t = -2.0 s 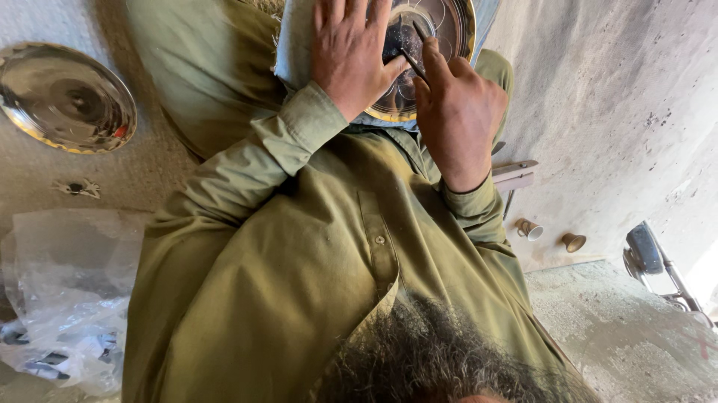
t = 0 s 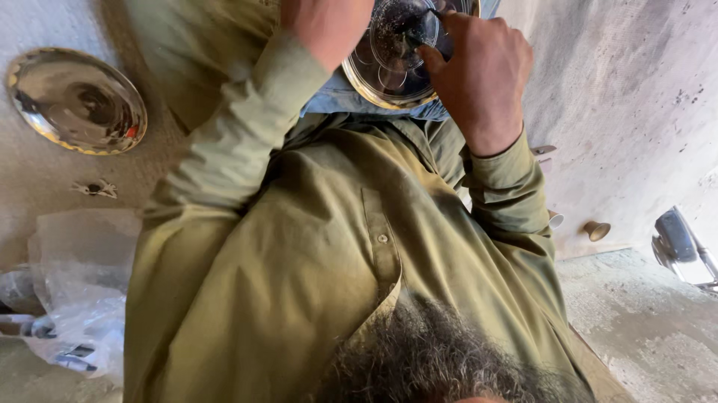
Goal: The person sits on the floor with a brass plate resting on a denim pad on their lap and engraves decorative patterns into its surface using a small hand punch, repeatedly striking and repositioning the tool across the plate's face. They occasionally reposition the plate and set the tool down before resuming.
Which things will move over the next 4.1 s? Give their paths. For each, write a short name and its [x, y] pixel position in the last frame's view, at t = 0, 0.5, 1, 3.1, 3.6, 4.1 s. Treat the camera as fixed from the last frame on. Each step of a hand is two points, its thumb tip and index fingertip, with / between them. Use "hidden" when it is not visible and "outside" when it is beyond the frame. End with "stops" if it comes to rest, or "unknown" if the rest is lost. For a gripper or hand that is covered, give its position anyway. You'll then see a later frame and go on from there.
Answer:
two-pronged steel engraving tool: [433, 34] [432, 31] [434, 39] [486, 29] [496, 50] [430, 56]
right hand: [426, 55]/[444, 24] [420, 47]/[441, 20] [420, 57]/[447, 41] [480, 40]/[499, 15] [477, 60]/[520, 28] [424, 69]/[447, 23]

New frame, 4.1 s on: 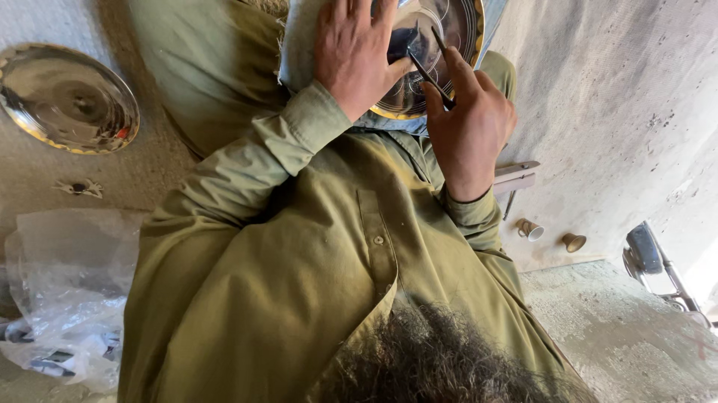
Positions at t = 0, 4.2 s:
two-pronged steel engraving tool: [432, 76] [426, 52]
left hand: [411, 61]/outside [348, 48]/[333, 64]
right hand: [425, 88]/[450, 47] [418, 68]/[444, 37]

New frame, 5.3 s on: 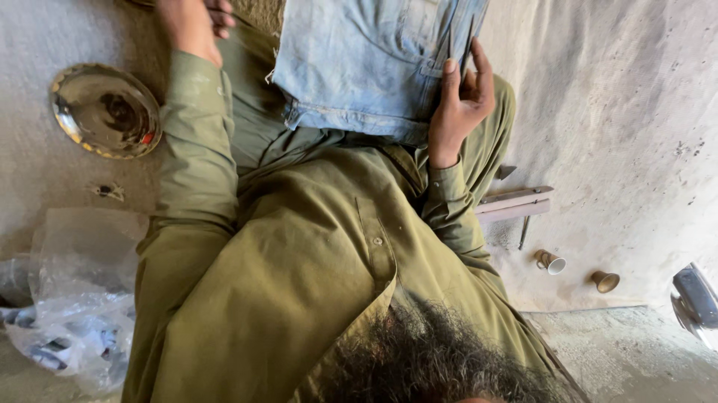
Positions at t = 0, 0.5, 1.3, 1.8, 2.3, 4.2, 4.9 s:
two-pronged steel engraving tool: [462, 54] [460, 53] [430, 79] [404, 90] [404, 89] [410, 71] [402, 74]
right hand: [454, 64]/[475, 40] [451, 63]/[474, 38] [421, 91]/[449, 57] [398, 99]/[413, 56] [399, 98]/[411, 56] [402, 83]/[412, 51] [395, 88]/[414, 67]

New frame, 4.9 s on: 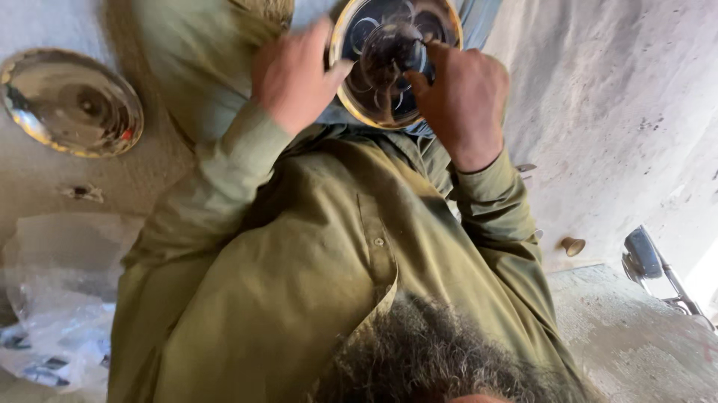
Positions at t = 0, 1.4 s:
two-pronged steel engraving tool: [416, 62] [404, 50]
left hand: [344, 48]/[326, 48] [390, 67]/[404, 14]
right hand: [409, 77]/[429, 54] [415, 62]/[415, 47]

